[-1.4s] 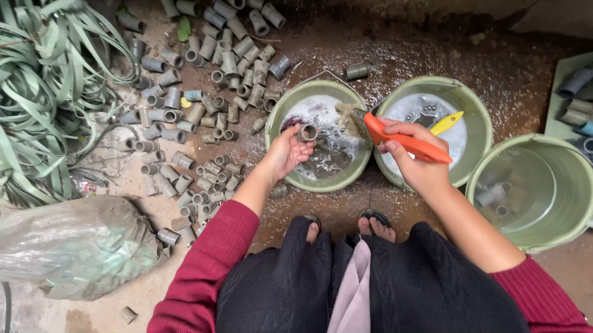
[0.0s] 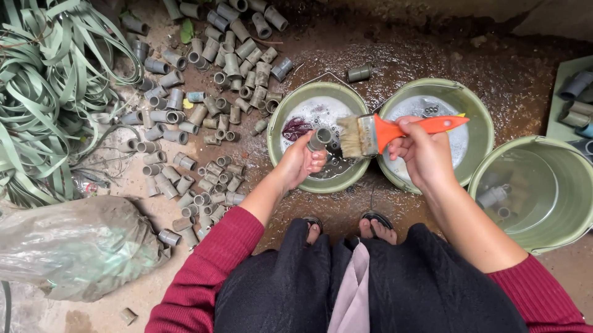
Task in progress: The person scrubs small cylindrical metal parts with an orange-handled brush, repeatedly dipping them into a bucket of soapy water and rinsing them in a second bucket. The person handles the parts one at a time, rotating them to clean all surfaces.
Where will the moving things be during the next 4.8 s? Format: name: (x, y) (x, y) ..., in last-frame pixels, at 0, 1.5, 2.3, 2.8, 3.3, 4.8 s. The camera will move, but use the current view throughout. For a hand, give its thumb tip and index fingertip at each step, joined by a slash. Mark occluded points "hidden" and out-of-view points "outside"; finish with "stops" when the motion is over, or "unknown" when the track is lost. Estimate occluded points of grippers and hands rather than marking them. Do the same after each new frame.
orange-handled paintbrush: (394, 130) (354, 158) (374, 139) (371, 151) (377, 147) (363, 154)
gray-green cylindrical pipe fitting: (320, 140) (314, 126) (319, 134) (314, 132) hidden (318, 140)
left hand: (311, 131)/(327, 138) (311, 127)/(325, 128) (328, 145)/(327, 128) (312, 135)/(315, 125) (316, 168)/(311, 164) (308, 129)/(322, 140)
right hand: (400, 123)/(396, 123) (347, 169)/(342, 163) (373, 138)/(372, 139) (366, 151)/(368, 150) (377, 146)/(374, 144) (359, 161)/(357, 153)

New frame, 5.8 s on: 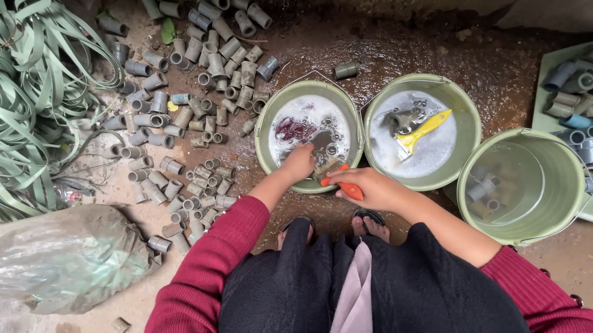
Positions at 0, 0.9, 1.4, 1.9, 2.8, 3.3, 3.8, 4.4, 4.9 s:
orange-handled paintbrush: (337, 179) (372, 141) (356, 150) (379, 138) (370, 141) (404, 91) (358, 94) (364, 79) (379, 64)
gray-green cylindrical pipe fitting: (320, 142) (313, 146) (306, 139) (310, 109) (303, 110) (304, 90) (284, 71) (266, 36) (273, 49)
left hand: (315, 158)/(314, 152) (316, 154)/(317, 134) (308, 145)/(311, 125) (307, 80)/(317, 106) (284, 90)/(307, 112) (273, 76)/(308, 86) (273, 60)/(280, 53) (249, 33)/(273, 35) (263, 36)/(294, 37)
right hand: (336, 195)/(328, 185) (381, 139)/(371, 136) (362, 157)/(354, 150) (360, 147)/(355, 133) (332, 145)/(323, 125) (375, 84)/(371, 93) (321, 101)/(332, 74) (333, 86)/(343, 57) (321, 56)/(333, 23)

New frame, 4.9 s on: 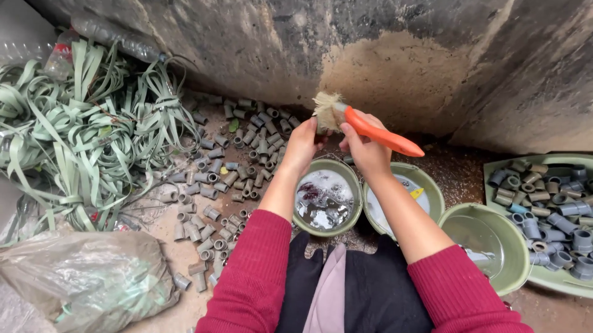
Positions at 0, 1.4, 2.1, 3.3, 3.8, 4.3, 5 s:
orange-handled paintbrush: (366, 127) (366, 140) (363, 136) (361, 137) (362, 135) (354, 140) (365, 135)
gray-green cylindrical pipe fitting: (318, 123) (312, 138) (315, 139) (322, 117) (316, 124) (310, 130) (315, 134)
left hand: (315, 116)/(327, 119) (300, 117)/(316, 135) (307, 117)/(316, 129) (321, 118)/(328, 109) (310, 110)/(330, 110) (304, 111)/(329, 119) (327, 124)/(338, 120)
right hand: (343, 121)/(347, 111) (343, 143)/(346, 132) (345, 143)/(348, 134) (342, 137)/(346, 130) (340, 137)/(350, 142) (341, 141)/(341, 130) (344, 134)/(346, 123)

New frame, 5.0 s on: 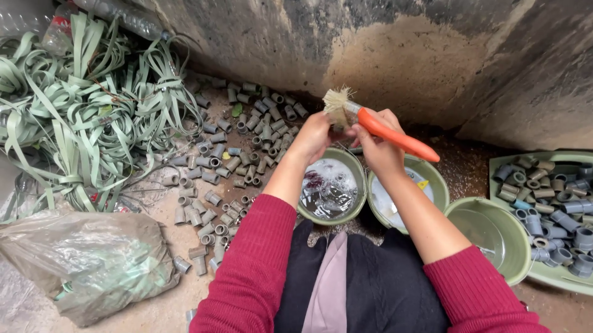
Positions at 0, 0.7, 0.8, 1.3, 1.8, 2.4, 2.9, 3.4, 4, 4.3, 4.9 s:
orange-handled paintbrush: (378, 126) (374, 131) (377, 133) (382, 128) (363, 149) (375, 124) (364, 134) (370, 136) (369, 135) (395, 129) (359, 150)
gray-green cylindrical pipe fitting: (325, 122) (329, 126) (323, 119) (323, 125) (315, 132) (316, 128) (317, 124) (317, 128) (319, 131) (324, 136) (326, 123)
left hand: (337, 113)/(349, 109) (327, 109)/(339, 125) (314, 102)/(334, 112) (314, 107)/(330, 113) (309, 102)/(323, 124) (321, 102)/(336, 122) (304, 102)/(317, 121) (299, 102)/(316, 123) (308, 105)/(321, 126) (318, 113)/(339, 127) (327, 109)/(329, 123)
right hand: (356, 124)/(358, 112) (355, 128)/(362, 119) (363, 136)/(369, 128) (366, 127)/(370, 117) (351, 148)/(345, 133) (352, 122)/(356, 128) (346, 136)/(347, 130) (358, 140)/(359, 133) (349, 139)/(358, 140) (375, 130)/(383, 128) (359, 149)/(354, 128)

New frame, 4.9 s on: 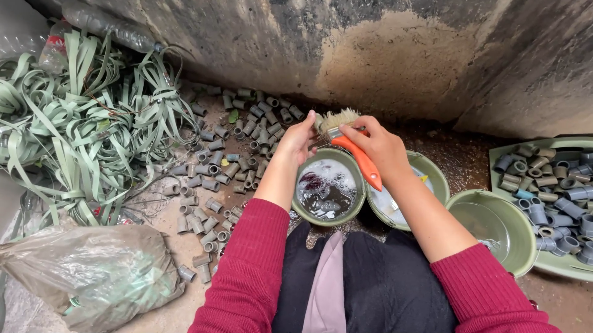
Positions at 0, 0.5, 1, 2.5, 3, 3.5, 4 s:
orange-handled paintbrush: (350, 148) (368, 131) (361, 133) (397, 121) (380, 125) (377, 132) (377, 132)
gray-green cylindrical pipe fitting: (318, 123) (328, 108) (323, 105) (325, 115) (331, 117) (328, 121) (322, 124)
left hand: (317, 109)/(321, 122) (324, 102)/(325, 97) (321, 98)/(328, 95) (321, 115)/(319, 102) (333, 120)/(331, 104) (320, 118)/(324, 107) (318, 123)/(324, 116)
right hand: (350, 147)/(343, 126) (352, 129)/(356, 137) (343, 133)/(348, 117) (373, 124)/(373, 124) (357, 133)/(357, 146) (358, 141)/(362, 145) (354, 131)/(358, 122)

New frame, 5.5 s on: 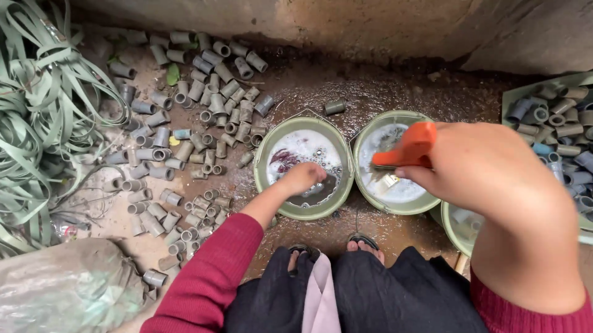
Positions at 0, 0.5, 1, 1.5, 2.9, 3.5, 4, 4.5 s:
orange-handled paintbrush: (404, 151) (361, 140) (369, 147) (365, 152) (362, 161) (372, 148) (364, 141) (347, 165)
gray-green cylindrical pipe fitting: hidden hidden hidden (310, 163) (308, 161) (325, 184) (324, 158) (312, 149)
left hand: (317, 173)/(326, 180) (310, 189)/(310, 190) (313, 180)/(316, 172) (308, 173)/(310, 153) (298, 151)/(316, 162) (322, 198)/(321, 187) (325, 170)/(322, 161) (314, 163)/(313, 154)
right hand: (402, 171)/(414, 163) (343, 154)/(345, 142) (362, 159)/(360, 150) (348, 165)/(348, 150) (345, 157)/(341, 139) (355, 150)/(356, 143) (347, 145)/(352, 134) (331, 170)/(333, 159)

